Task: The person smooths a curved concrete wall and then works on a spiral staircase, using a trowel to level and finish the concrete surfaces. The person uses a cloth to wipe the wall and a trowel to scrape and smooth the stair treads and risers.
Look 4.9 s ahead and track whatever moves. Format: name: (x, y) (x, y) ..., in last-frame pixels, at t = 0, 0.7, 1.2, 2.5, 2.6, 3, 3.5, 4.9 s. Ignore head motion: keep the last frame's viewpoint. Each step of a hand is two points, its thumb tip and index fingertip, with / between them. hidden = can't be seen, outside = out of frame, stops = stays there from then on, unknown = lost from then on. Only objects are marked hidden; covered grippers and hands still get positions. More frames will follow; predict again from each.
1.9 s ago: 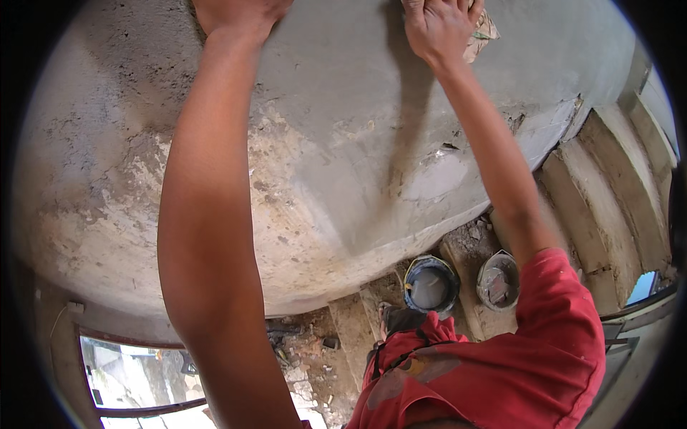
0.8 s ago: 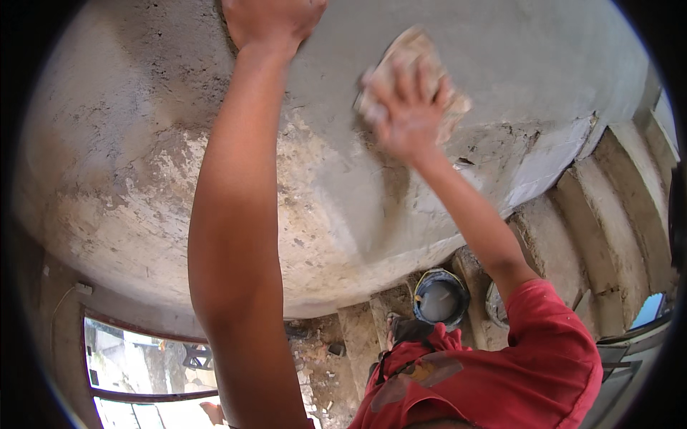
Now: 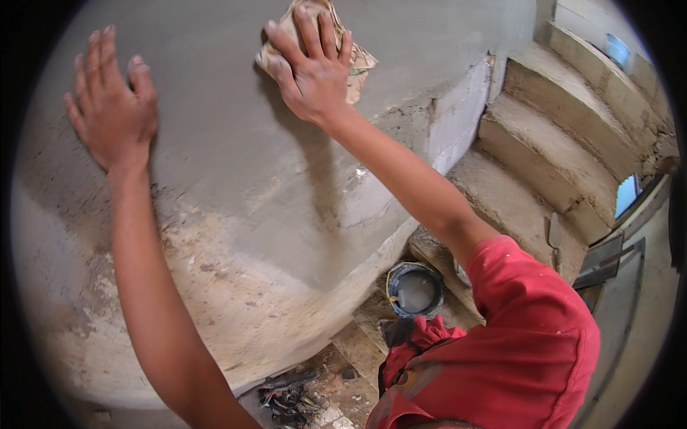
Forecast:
folded cement-stained wiping pad: (317, 51) (305, 111) (316, 129) (371, 183) (380, 192) (397, 272) (404, 280) (467, 322)
left hand: (136, 58)/(112, 25) (136, 59)/(114, 24) (136, 57)/(115, 23) (132, 63)/(108, 36) (122, 80)/(102, 57) (350, 278)/(351, 276) (391, 288)/(395, 283) (453, 325)/(452, 317)
right hand: (272, 68)/(268, 36) (265, 146)/(248, 119) (275, 163)/(261, 131) (392, 177)/(373, 178) (413, 186)/(389, 182) (418, 258)/(399, 264) (432, 292)/(422, 299) (448, 395)/(442, 399)

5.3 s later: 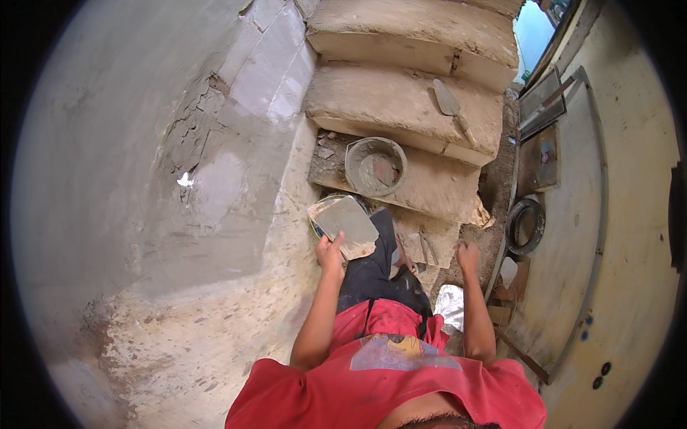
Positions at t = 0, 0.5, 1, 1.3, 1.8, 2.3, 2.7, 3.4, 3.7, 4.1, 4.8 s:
folded cement-stained wiping pad: (345, 225) (353, 203) (351, 155) (351, 125) (363, 101) (366, 87) (369, 77) stops
pointed steel trowel: (451, 106) (450, 107) (449, 116) (418, 27) outside outside outside outside outside outside outside
left hand: (343, 233)/(338, 226) (352, 220)/(349, 216) (356, 177)/(354, 175) (358, 149)/(356, 147) (371, 119)/(367, 121) (346, 65)/(334, 77) (342, 30)/(329, 47) stops
right hand: (458, 242)/(460, 243) (458, 143)/(470, 129) (462, 141)/(469, 143) (455, 66)/(453, 75) (443, 11)/(444, 12) outside outside outside outside (384, 1)/(400, 3) outside

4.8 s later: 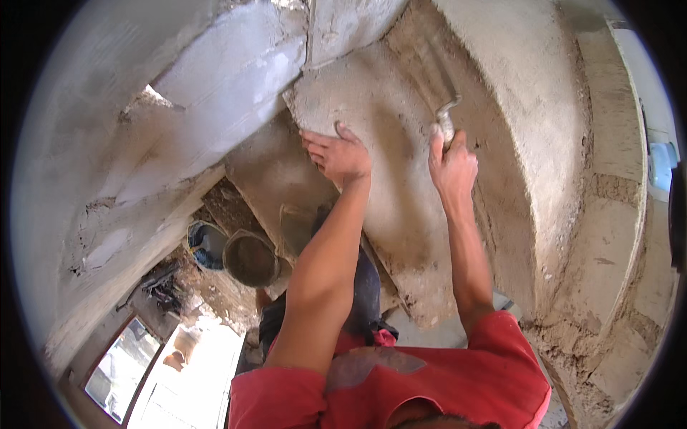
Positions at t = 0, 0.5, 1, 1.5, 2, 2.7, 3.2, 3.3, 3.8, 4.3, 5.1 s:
pointed steel trowel: (442, 84) (423, 83) (403, 79) (330, 104) (380, 94) (399, 83) (383, 140) (397, 142) (452, 155) (463, 173) (468, 186)
right hand: (431, 130)/(447, 143) (423, 130)/(440, 142) (399, 124)/(423, 133) (364, 137)/(391, 135) (399, 131)/(421, 133) (396, 135)/(418, 140) (404, 186)/(421, 189) (417, 186)/(433, 191) (446, 198)/(458, 204) (461, 214)/(472, 217) (464, 225)/(474, 230)

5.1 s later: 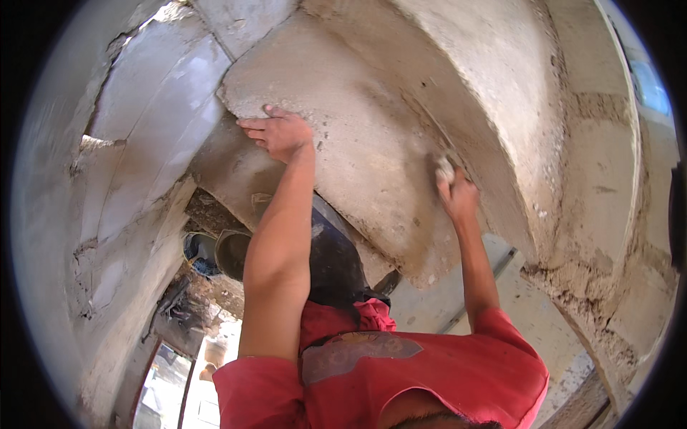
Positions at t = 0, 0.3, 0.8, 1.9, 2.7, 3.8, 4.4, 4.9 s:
pointed steel trowel: (434, 131) (467, 144) (444, 149) (458, 159) (458, 164) (464, 178) (482, 197) (474, 200)
left hand: (269, 107)/(238, 126) (268, 105)/(239, 121) (401, 175)/(383, 147) unknown
right hand: (437, 173)/(451, 176) (456, 189)/(462, 185) (444, 182)/(457, 178) (461, 202)/(473, 192) (461, 207)/(471, 197) (465, 215)/(475, 205) (478, 231)/(486, 223) (475, 232)/(484, 223)

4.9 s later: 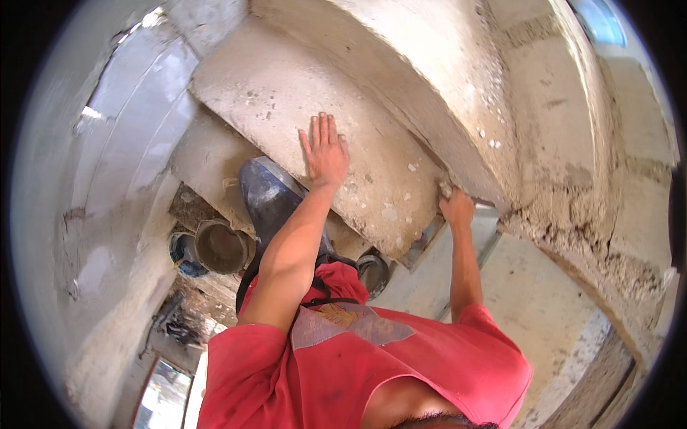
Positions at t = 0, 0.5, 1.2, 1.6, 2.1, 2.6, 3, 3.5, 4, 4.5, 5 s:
pointed steel trowel: (436, 163) (412, 137) (385, 96) (389, 87) (376, 98) (381, 91) (375, 91) (383, 89) (392, 104) (392, 110) (403, 101)
right hand: (443, 195)/(452, 186) (423, 177)/(432, 169) (393, 141)/(405, 132) (394, 136)/(405, 129) (392, 138)/(403, 129) (391, 136)/(403, 126) (392, 133)/(402, 124) (393, 137)/(402, 125) (399, 143)/(409, 133) (403, 149)/(412, 139) (407, 147)/(417, 138)

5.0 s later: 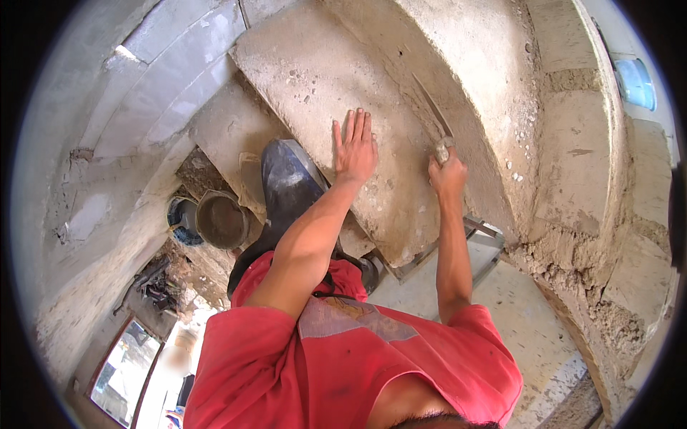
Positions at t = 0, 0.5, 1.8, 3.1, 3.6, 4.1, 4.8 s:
pointed steel trowel: (437, 116) (429, 127) (380, 114) (383, 126) (383, 177) (409, 185) (381, 147)
left hand: (372, 138)/(366, 114) (374, 139)/(366, 115) (347, 139)/(324, 112) (348, 138)/(327, 110) (350, 139)/(327, 111) (370, 171)/(353, 137) (361, 161)/(343, 132)
right hand: (432, 161)/(442, 155) (430, 168)/(441, 162) (397, 159)/(407, 147) (391, 178)/(403, 168) (399, 222)/(410, 214) (408, 229)/(420, 222) (391, 192)/(404, 184)

